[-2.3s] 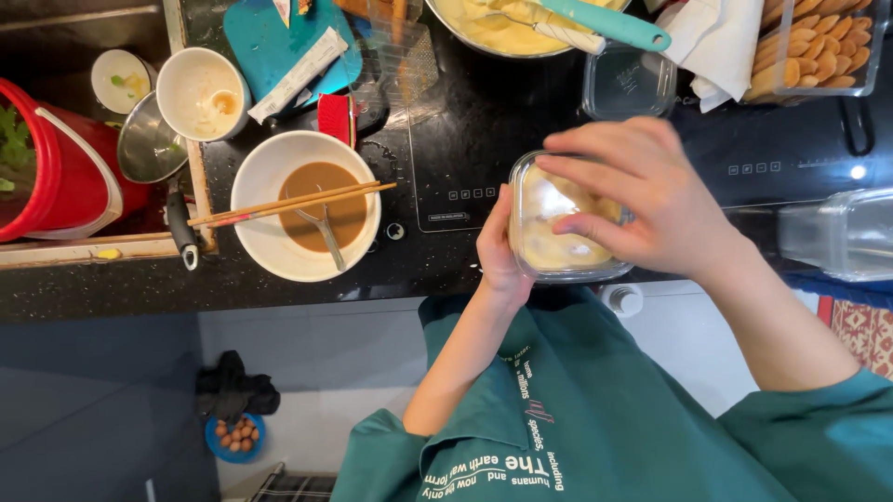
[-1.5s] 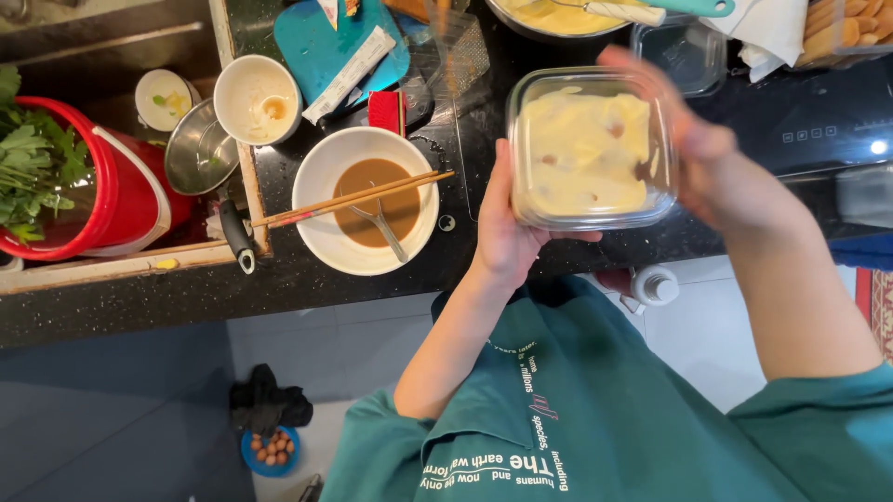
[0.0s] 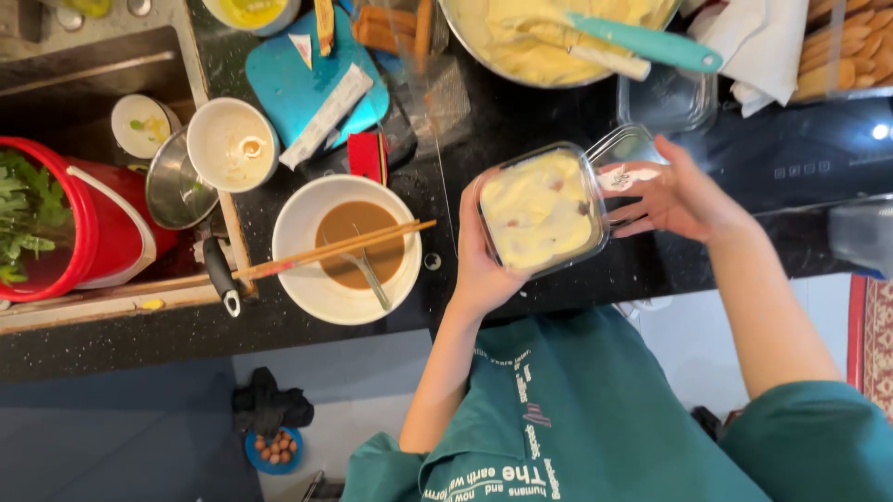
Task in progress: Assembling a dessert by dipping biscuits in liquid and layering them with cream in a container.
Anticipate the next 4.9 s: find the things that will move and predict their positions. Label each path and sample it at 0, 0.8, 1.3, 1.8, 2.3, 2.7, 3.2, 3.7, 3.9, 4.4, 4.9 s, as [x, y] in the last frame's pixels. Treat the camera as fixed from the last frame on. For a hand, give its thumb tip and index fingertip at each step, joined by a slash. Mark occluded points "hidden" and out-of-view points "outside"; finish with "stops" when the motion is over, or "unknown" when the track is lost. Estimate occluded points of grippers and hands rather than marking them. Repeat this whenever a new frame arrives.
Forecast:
clear square container of cream dessert: [543, 211] [542, 206] [540, 202] [551, 198] [561, 218] [567, 223] [566, 225] [566, 223] [571, 234] [573, 245] [571, 242]
clear square plastic lid: [624, 162] [592, 153] stops
metal spoon with white handle: [583, 50] [599, 48] [637, 16] [699, 194] [728, 216] [692, 212] [735, 189] [702, 196] [733, 177] [713, 202] [697, 214]
left hand: [554, 250]/[499, 172] [554, 239]/[500, 173] [553, 236]/[498, 170] [568, 242]/[505, 162] [575, 267]/[512, 178] [577, 273]/[515, 181] [574, 271]/[513, 183] [579, 267]/[499, 186] [556, 288]/[510, 190] [538, 299]/[506, 166] [517, 271]/[530, 168]
right hand: [664, 134]/[606, 171] [630, 64]/[630, 47] outside/[707, 3] [863, 203]/[809, 191] outside/[844, 223] [866, 187]/[813, 181] outside/[846, 167] [892, 168]/[842, 161] outside/[843, 147] [879, 139]/[824, 144] [871, 150]/[821, 146]

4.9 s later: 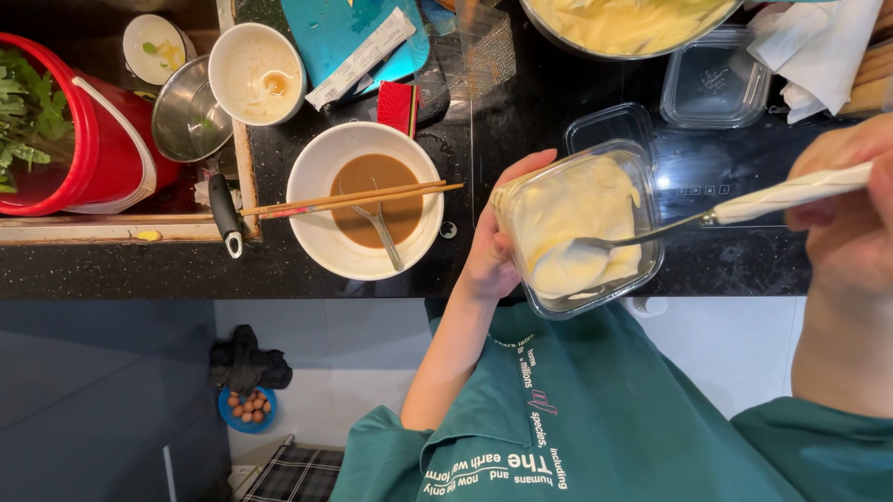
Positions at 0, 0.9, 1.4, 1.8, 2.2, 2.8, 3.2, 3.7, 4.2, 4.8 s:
clear square container of cream dessert: [578, 230] [575, 228] [573, 223] [567, 202] [555, 184] [544, 173] [534, 181] [506, 189] [495, 201] [524, 203]
clear square plastic lid: [611, 132] [611, 132] [611, 132] [611, 132] [611, 132] [611, 132] [611, 132] [611, 132] [625, 150] [672, 329]
metal spoon with white handle: [709, 218] [733, 197] [755, 163] [722, 132] [760, 72] [662, 6] [630, 38] [656, 42] stops
left hand: [519, 252]/[545, 150] [490, 202]/[548, 185] [491, 193]/[549, 179] [493, 177]/[544, 161] [486, 168]/[537, 152] [474, 165]/[524, 146] [465, 173]/[510, 150] [456, 183]/[480, 152] [447, 191]/[480, 166] [462, 190]/[504, 173]
right hand: outside/[847, 162] [891, 139]/[839, 151] outside/[865, 115] [892, 75]/[843, 88] outside [696, 32]/[699, 14] [643, 76]/[645, 54] [647, 171]/[699, 139] [578, 179]/[669, 128] [633, 295]/[762, 173]

